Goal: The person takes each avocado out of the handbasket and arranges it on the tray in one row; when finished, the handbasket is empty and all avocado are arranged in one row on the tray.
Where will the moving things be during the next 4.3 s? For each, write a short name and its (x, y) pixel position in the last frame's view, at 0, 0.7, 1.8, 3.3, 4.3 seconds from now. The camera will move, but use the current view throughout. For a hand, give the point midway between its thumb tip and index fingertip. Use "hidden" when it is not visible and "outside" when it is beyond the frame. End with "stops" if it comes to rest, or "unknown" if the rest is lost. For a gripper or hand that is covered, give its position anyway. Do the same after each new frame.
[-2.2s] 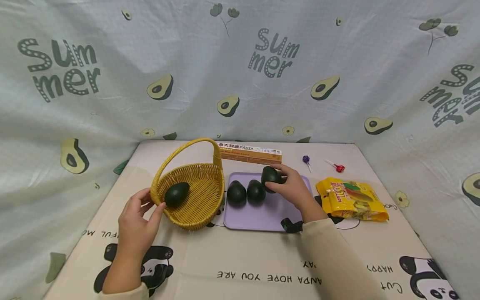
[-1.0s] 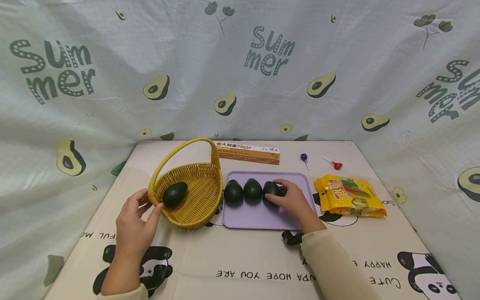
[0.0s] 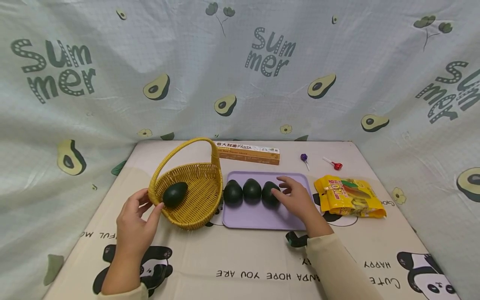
right hand: (271, 184) (263, 178) (226, 181) (185, 179) (173, 177)

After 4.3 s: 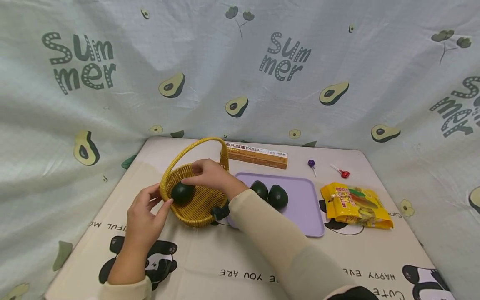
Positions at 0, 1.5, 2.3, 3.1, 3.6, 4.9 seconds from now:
dark green avocado: (183, 193) (182, 193) (183, 192) (193, 178) (203, 172) (254, 175)
right hand: (183, 174) (178, 186) (176, 186) (183, 172) (192, 166) (243, 172)

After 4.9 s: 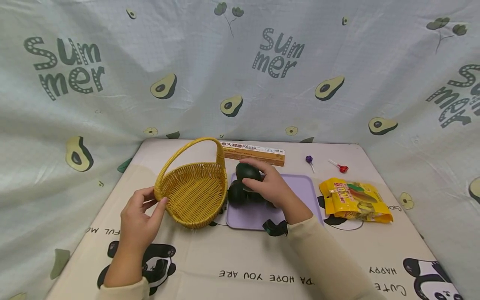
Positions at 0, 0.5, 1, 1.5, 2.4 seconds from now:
dark green avocado: (248, 174) (268, 176) (286, 177) (297, 183) (297, 196)
right hand: (237, 171) (257, 174) (275, 174) (289, 177) (291, 190)

